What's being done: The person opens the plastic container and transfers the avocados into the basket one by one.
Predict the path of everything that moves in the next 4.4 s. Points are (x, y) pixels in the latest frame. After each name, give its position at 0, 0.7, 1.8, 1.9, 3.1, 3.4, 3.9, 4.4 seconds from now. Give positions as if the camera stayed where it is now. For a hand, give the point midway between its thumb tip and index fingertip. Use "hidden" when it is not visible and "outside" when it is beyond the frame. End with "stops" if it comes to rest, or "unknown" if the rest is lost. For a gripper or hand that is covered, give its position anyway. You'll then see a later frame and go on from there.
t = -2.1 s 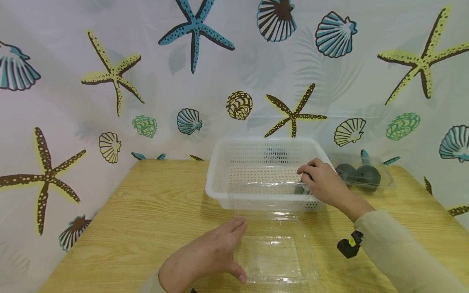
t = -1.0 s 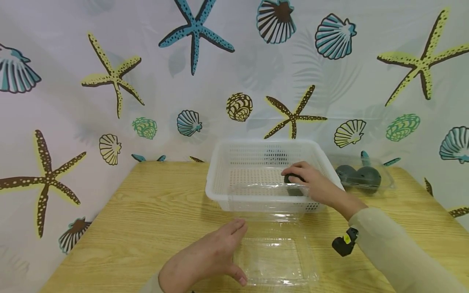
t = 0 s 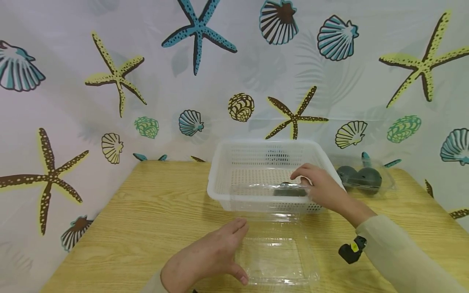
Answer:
clear plastic clamshell container: (273, 238) (273, 238) (273, 238) (273, 238) (265, 239) (257, 238) (243, 238) (235, 238)
left hand: (249, 248) (249, 248) (250, 247) (249, 247) (244, 246) (239, 244) (227, 241) (222, 241)
right hand: (295, 178) (310, 184) (305, 225) (300, 231) (288, 244) (279, 244) (264, 243) (254, 244)

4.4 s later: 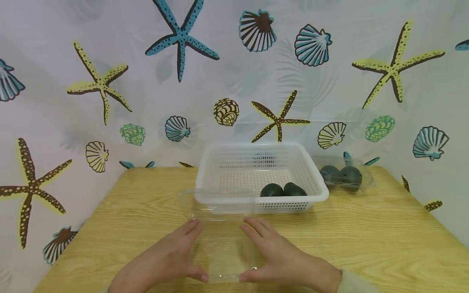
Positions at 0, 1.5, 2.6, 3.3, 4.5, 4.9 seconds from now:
clear plastic clamshell container: (221, 239) (175, 238) (167, 229) (162, 220) stops
left hand: (209, 243) (172, 240) (160, 232) (173, 221) (260, 226) (286, 240)
right hand: (241, 244) (194, 240) (184, 231) (210, 231) (290, 224) (318, 219)

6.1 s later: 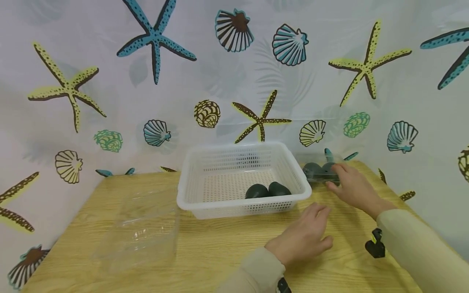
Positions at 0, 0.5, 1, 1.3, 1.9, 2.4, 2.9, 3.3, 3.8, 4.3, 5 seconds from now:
clear plastic clamshell container: (324, 171) (324, 171) (326, 173) (328, 178) (334, 190) (340, 200) (343, 210) (342, 218) (338, 227) (333, 232) (312, 239)
dark green avocado: (331, 173) (330, 171) (334, 174) (337, 178) (344, 191) (352, 202) (355, 212) (354, 220) (351, 229) (347, 236) (326, 241)
dark green avocado: (312, 173) (313, 172) (314, 174) (316, 178) (322, 190) (330, 201) (332, 210) (329, 217) (324, 226) (320, 233) (299, 240)
left hand: (326, 218) (328, 210) (328, 206) (329, 205) (327, 205) (325, 207) (326, 216) (324, 222) (320, 229) (318, 238) (301, 247)
right hand: (325, 174) (325, 174) (327, 177) (330, 182) (337, 197) (344, 208) (347, 219) (345, 227) (342, 237) (338, 245) (319, 250)

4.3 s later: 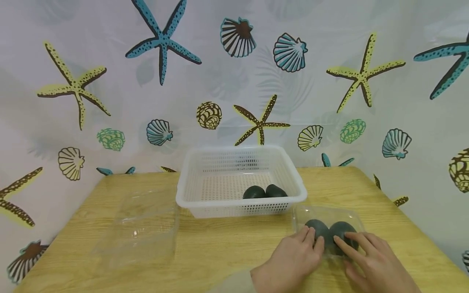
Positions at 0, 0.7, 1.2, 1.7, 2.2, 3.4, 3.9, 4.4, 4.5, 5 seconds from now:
clear plastic clamshell container: (329, 232) (308, 238) (291, 238) (275, 240) (263, 241) (259, 246) stops
dark green avocado: (342, 236) (322, 241) (306, 243) (287, 243) (273, 241) (263, 245) (266, 250) stops
dark green avocado: (317, 233) (296, 240) (281, 246) (261, 248) (246, 245) (234, 251) (236, 255) stops
left hand: (314, 239) (298, 246) (282, 248) (265, 251) (256, 256) (253, 242) (262, 244) stops
right hand: (333, 246) (315, 250) (298, 251) (282, 254) (270, 254) (279, 234) stops

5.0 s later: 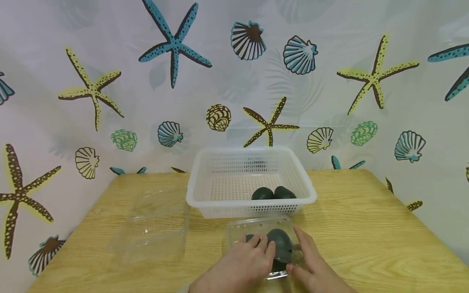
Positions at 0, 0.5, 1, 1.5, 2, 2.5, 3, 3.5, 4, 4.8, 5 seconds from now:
clear plastic clamshell container: (265, 247) (265, 243) (265, 240) (264, 238) (263, 238) (263, 239) (263, 239) (262, 239) (257, 240) stops
dark green avocado: (278, 248) (278, 248) (278, 248) (278, 248) (278, 248) (276, 257) (276, 253) (272, 252) (268, 257) (265, 261) (265, 260)
left hand: (271, 246) (261, 234) (259, 216) (257, 216) (253, 230) (252, 249) (250, 249) (251, 250) (246, 254) stops
right hand: (289, 236) (292, 238) (287, 247) (288, 254) (289, 255) (276, 250) (268, 250) (263, 243) (259, 247) (256, 256) (257, 259)

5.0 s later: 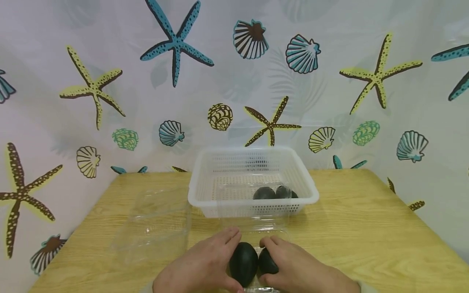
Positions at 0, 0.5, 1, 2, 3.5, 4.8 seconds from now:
dark green avocado: (270, 261) (273, 259) (273, 263) (277, 259) (312, 226) (304, 185)
right hand: (259, 259) (260, 252) (261, 261) (263, 251) (294, 217) (291, 179)

